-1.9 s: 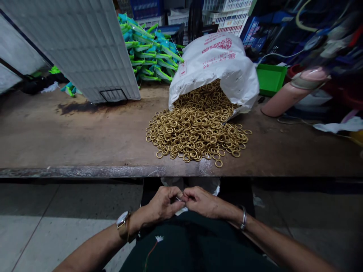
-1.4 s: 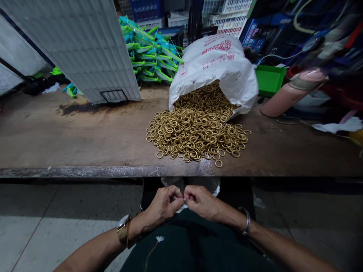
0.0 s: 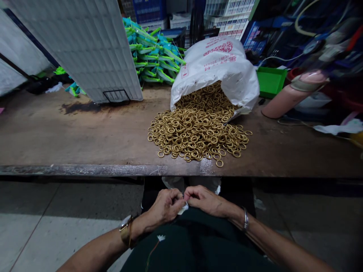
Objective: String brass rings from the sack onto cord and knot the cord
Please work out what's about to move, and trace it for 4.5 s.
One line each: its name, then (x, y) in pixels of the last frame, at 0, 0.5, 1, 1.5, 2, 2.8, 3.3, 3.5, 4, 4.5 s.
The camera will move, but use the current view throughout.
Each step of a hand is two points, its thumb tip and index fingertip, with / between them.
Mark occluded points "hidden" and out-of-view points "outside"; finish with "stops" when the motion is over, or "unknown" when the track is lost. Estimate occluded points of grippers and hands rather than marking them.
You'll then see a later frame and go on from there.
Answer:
left hand: (185, 201)/(180, 208) (186, 201)/(180, 209) (188, 199)/(180, 207) (186, 200)/(179, 206) (182, 207)/(179, 209) (179, 203)/(178, 205) stops
right hand: (186, 202)/(188, 206) (187, 201)/(188, 207) (189, 201)/(187, 205) (191, 203)/(187, 207) (189, 205)/(184, 206) (186, 202)/(184, 206) (186, 202)/(185, 204) (186, 204)/(184, 206) (184, 201)/(180, 201) (182, 200)/(182, 207)

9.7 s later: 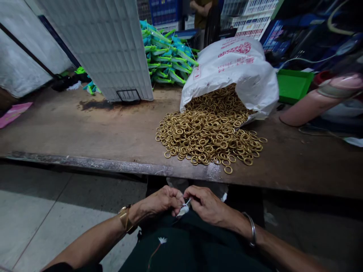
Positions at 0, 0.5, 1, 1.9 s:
left hand: (184, 206)/(184, 207) (184, 208)/(185, 207) (179, 212)/(182, 206) (176, 210)/(186, 206)
right hand: (193, 200)/(185, 202) (187, 202)/(188, 209) (198, 213)/(204, 224) (193, 212)/(192, 221)

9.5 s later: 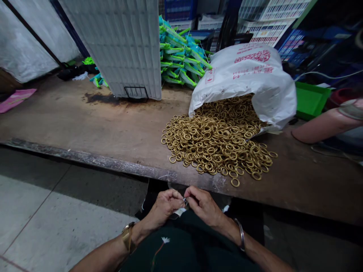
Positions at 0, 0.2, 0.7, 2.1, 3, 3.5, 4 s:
small white cord bundle with tag: (181, 209) (181, 208) (182, 215) (180, 219) (181, 215) (181, 215) (178, 217)
left hand: (187, 202)/(183, 203) (186, 202)/(181, 201) (190, 210)/(184, 206) (187, 213)/(182, 214) (186, 208)/(182, 206) (185, 210)/(180, 206) (181, 212)/(179, 207)
right hand: (190, 197)/(187, 200) (190, 199)/(186, 198) (189, 201)/(187, 203) (186, 198)/(186, 202) (187, 206)/(190, 214) (188, 205)/(189, 213) (183, 212)/(181, 220)

